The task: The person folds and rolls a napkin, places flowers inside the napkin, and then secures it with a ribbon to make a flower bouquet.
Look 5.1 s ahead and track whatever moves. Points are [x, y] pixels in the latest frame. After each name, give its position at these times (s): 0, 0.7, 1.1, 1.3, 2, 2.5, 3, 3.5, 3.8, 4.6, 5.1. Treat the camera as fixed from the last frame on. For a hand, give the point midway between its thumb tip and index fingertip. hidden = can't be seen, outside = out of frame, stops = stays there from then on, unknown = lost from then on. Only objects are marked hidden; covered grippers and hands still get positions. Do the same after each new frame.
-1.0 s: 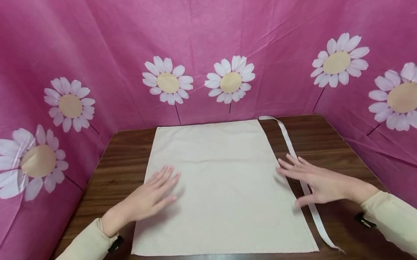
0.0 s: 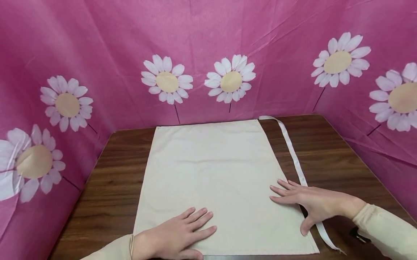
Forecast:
cream cloth napkin: [215, 183] [211, 183] [208, 183] [204, 181] [201, 179] [200, 180] [198, 179] [195, 177] [194, 176] [192, 174] [189, 173]
right hand: [292, 218] [282, 204] [268, 184] [257, 173] [242, 163] [246, 159] [251, 145] [251, 153] [242, 145] [255, 142] [249, 132]

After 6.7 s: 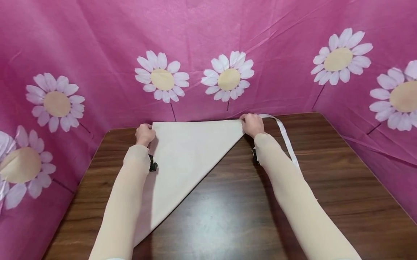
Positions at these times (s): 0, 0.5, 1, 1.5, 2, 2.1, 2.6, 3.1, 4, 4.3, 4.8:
left hand: [155, 129] [156, 131] [154, 131] [155, 130] [157, 133] [158, 133] [158, 132] [157, 133] [162, 157] [161, 175] [157, 203]
right hand: [246, 120] [249, 118] [249, 119] [252, 120] [256, 119] [257, 118] [262, 120] [262, 117] [242, 142] [225, 170] [207, 195]

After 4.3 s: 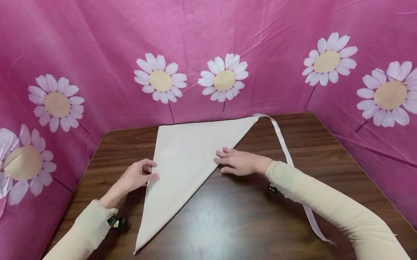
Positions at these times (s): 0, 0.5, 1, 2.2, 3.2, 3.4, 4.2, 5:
left hand: [159, 173] [157, 199] [154, 199] [150, 207] [145, 227] [144, 231] [150, 221] [144, 220]
right hand: [222, 167] [205, 191] [193, 198] unknown

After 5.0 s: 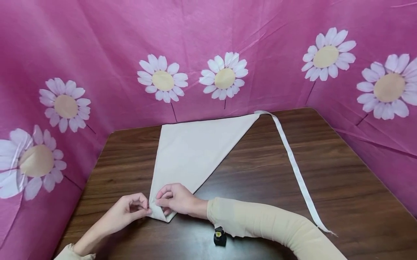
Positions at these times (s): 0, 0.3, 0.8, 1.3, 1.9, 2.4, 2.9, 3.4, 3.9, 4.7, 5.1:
left hand: [149, 214] [150, 215] [151, 217] [155, 213] [157, 216] [155, 222] [157, 219] [157, 222] [158, 219] [160, 216] [162, 210]
right hand: [157, 205] [155, 210] [154, 213] [162, 204] [160, 210] [162, 220] [163, 223] [164, 221] [161, 222] [168, 216] [168, 209]

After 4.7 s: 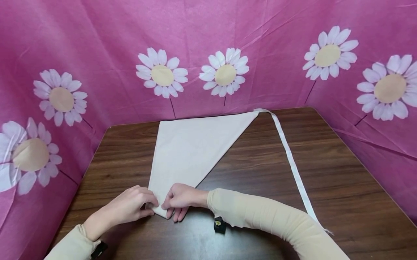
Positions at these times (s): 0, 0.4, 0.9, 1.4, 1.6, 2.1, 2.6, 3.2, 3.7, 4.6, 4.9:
left hand: [158, 213] [160, 207] [162, 208] [162, 206] [163, 203] [164, 200] [163, 200] [165, 199] [164, 199] [167, 198] [166, 204]
right hand: [166, 213] [166, 206] [171, 206] [172, 202] [171, 203] [173, 204] [175, 201] [178, 205] [181, 206] stops

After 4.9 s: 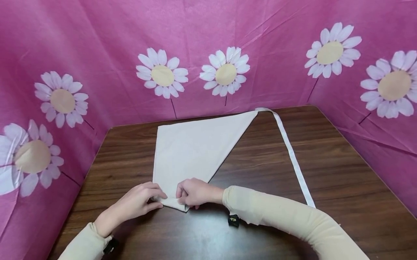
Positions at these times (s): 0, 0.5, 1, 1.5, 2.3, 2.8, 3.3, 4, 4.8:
left hand: [167, 204] [169, 199] [170, 191] [172, 187] [171, 192] [174, 191] [180, 194] [182, 195] [188, 196]
right hand: [182, 204] [183, 205] [185, 200] [181, 199] [184, 187] [187, 186] [188, 188] [199, 195] [209, 193]

